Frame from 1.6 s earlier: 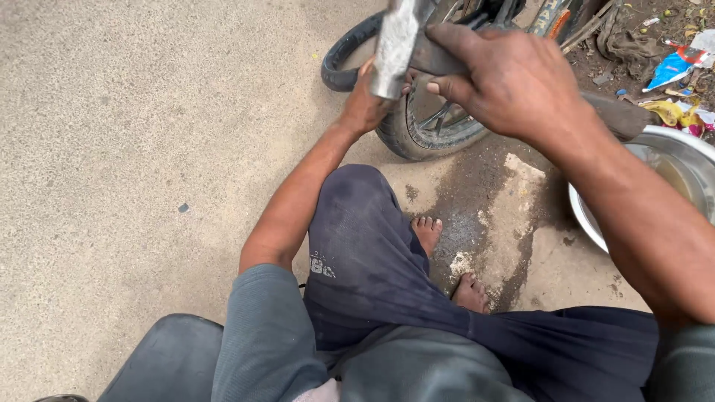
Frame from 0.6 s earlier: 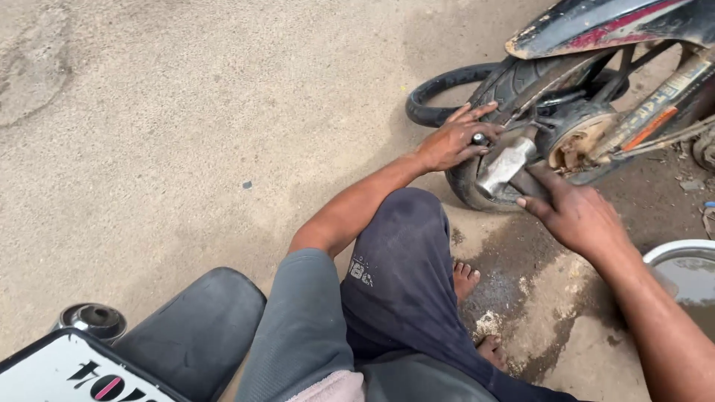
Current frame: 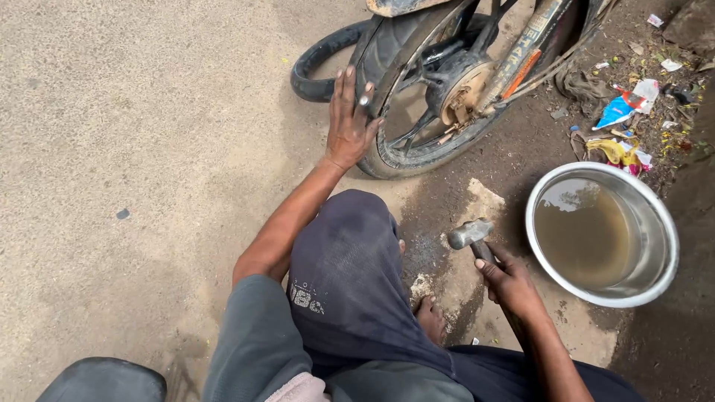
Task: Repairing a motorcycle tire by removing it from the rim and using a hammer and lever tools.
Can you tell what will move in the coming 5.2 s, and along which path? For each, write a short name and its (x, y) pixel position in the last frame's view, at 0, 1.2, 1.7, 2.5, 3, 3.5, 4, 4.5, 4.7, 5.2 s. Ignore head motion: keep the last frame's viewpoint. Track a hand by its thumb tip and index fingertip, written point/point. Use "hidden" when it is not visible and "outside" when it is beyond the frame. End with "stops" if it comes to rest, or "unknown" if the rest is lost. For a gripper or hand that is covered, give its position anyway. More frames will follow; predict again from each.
steel-headed hammer: (485, 257) (490, 32) (510, 43) (534, 57) (462, 80) (440, 111) (441, 124) (439, 118) (454, 176) (479, 267)
metal tire lever: (364, 103) hidden (394, 49) hidden hidden hidden hidden hidden (373, 121) (369, 115)
motorcycle wheel with tire: (458, 87) (443, 113) (444, 114) (443, 119) (439, 110) (446, 105) (448, 105) (453, 101) (451, 108) (460, 102)
left hand: (387, 117)/(371, 79) (406, 65)/(401, 46) (404, 70)/(399, 48) (389, 91)/(385, 69) (384, 95)/(377, 62) (396, 117)/(393, 80) (393, 112)/(383, 65) (396, 121)/(392, 84) (396, 136)/(395, 119) (392, 163)/(351, 104)
right hand: (476, 266)/(481, 247) (453, 52)/outside (477, 25)/(480, 32) (454, 95)/(466, 43) (426, 122)/(424, 73) (415, 139)/(420, 96) (412, 136)/(419, 91) (414, 143)/(419, 105) (432, 197)/(440, 169) (464, 272)/(470, 265)

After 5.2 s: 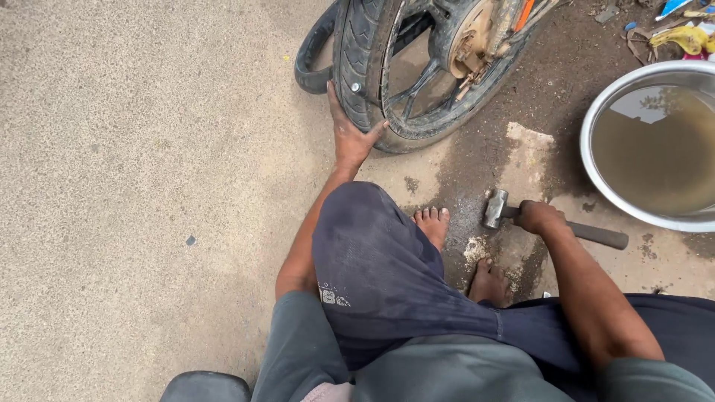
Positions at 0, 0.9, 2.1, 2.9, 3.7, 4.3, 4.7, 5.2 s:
steel-headed hammer: (523, 216) (495, 211) (468, 114) (338, 63) (370, 81) (344, 80) (390, 119) (498, 220)
metal tire lever: (356, 88) (352, 48) (352, 31) hidden hidden hidden (355, 74) (360, 64)
motorcycle wheel with tire: (452, 42) (453, 35) (433, 50) (428, 69) (421, 80) (413, 81) (436, 44) (457, 40)
left hand: (394, 132)/(336, 82) (380, 86)/(321, 30) (370, 45)/(368, 24) (373, 49)/(370, 37) (366, 63)/(366, 52) (366, 69)/(364, 50) (361, 80)/(357, 56) (360, 28)/(337, 4)
right hand: (510, 222)/(517, 213) (358, 77)/(359, 58) (459, 138)/(476, 99) (351, 39)/outside (398, 98)/(393, 36) (382, 96)/(373, 18) (403, 126)/(407, 88) (483, 199)/(495, 194)

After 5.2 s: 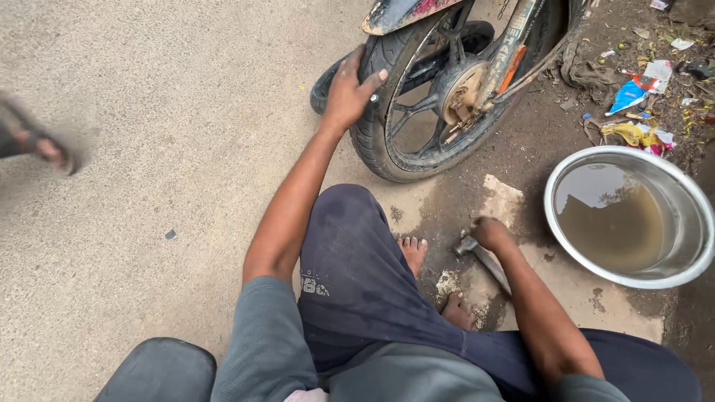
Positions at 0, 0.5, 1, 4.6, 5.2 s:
steel-headed hammer: (481, 257) (502, 245) stops
metal tire lever: (374, 98) (350, 137) (379, 131) hidden hidden
motorcycle wheel with tire: (458, 89) (453, 79) stops
left hand: (380, 68)/(361, 48) (398, 73)/(368, 43) (396, 64)/(371, 50) (368, 103)/(355, 87) (391, 99)/(344, 58)
right hand: (468, 237)/(478, 235) (371, 114)/(347, 126) (362, 139)/(355, 150) unknown

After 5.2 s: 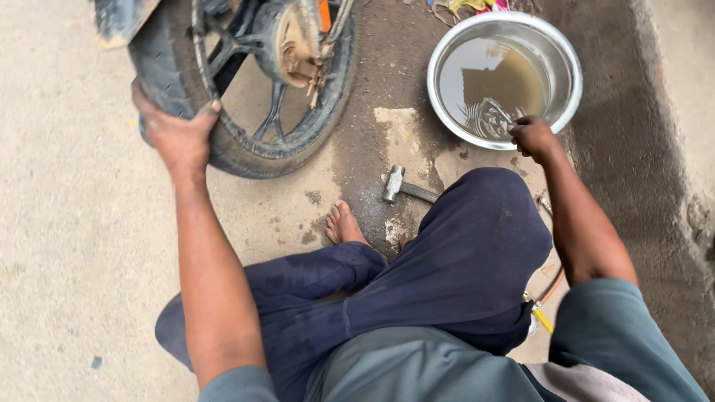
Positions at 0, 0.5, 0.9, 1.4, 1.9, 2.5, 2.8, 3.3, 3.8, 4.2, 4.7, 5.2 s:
red-handled screwdriver: (504, 116) (534, 114) (278, 111) hidden hidden hidden hidden (214, 97) (289, 120) (340, 136) (396, 153) (367, 154)
motorcycle wheel with tire: (274, 50) (273, 43) (278, 78) (264, 98) (249, 118) (257, 86) (272, 119) (275, 68) (273, 120) (271, 82) (283, 77) (294, 66)
left hand: (215, 103)/(127, 80) (235, 66)/(153, 42) (247, 99)/(180, 85) unknown
right hand: (513, 131)/(515, 128) (561, 150)/(551, 138) (316, 123)/(302, 102) (353, 57)/(349, 49) (199, 120)/(205, 113) (233, 97)/(243, 92) (173, 121)/(194, 103) (100, 118)/(129, 120) (112, 131)/(133, 108) (225, 105)/(225, 100) (410, 171)/(409, 155) (390, 176)/(384, 155)

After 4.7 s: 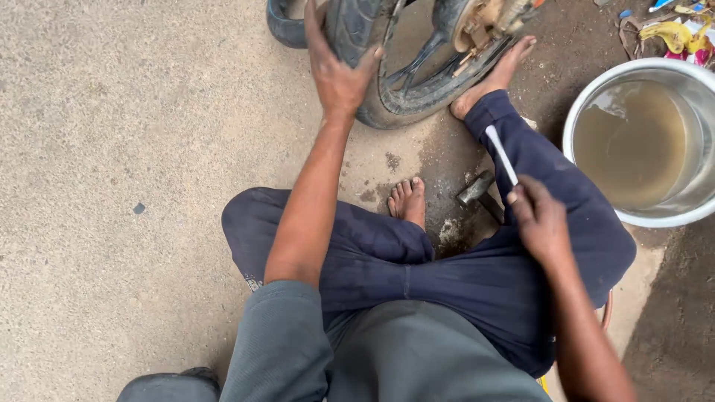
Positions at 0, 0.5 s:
red-handled screwdriver: (507, 166) (480, 154)
motorcycle wheel with tire: (441, 33) (460, 27)
left hand: (395, 65)/(324, 16) outside
right hand: (512, 192)/(519, 175) (493, 188)/(496, 163)

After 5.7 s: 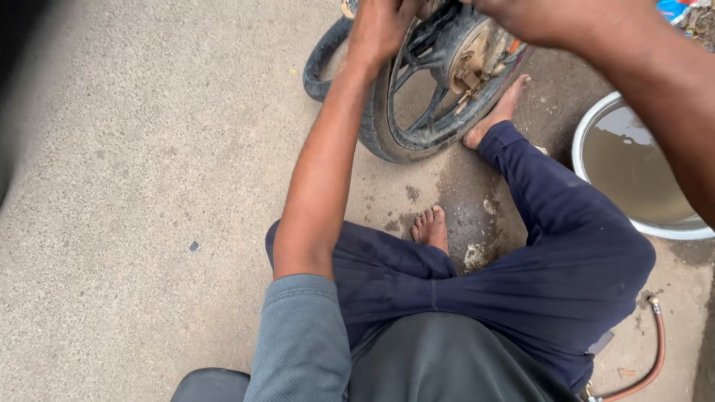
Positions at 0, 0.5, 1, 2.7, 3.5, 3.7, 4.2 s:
steel-headed hammer: hidden (421, 18) hidden hidden (480, 220) (484, 220) (488, 229)
red-handled screwdriver: hidden hidden hidden hidden (378, 139) (378, 139) (402, 57)
motorcycle wheel with tire: (452, 61) (449, 74) (448, 83) hidden (449, 85) (462, 69) (448, 88)
left hand: outside/(413, 2) (412, 17)/(404, 21) (414, 44)/(402, 45) (386, 118)/(380, 116) (401, 158)/(350, 130) (401, 134)/(344, 105) (404, 106)/(349, 57)
right hand: (526, 54)/(501, 51) (537, 12)/outside (439, 76)/(449, 39) unknown

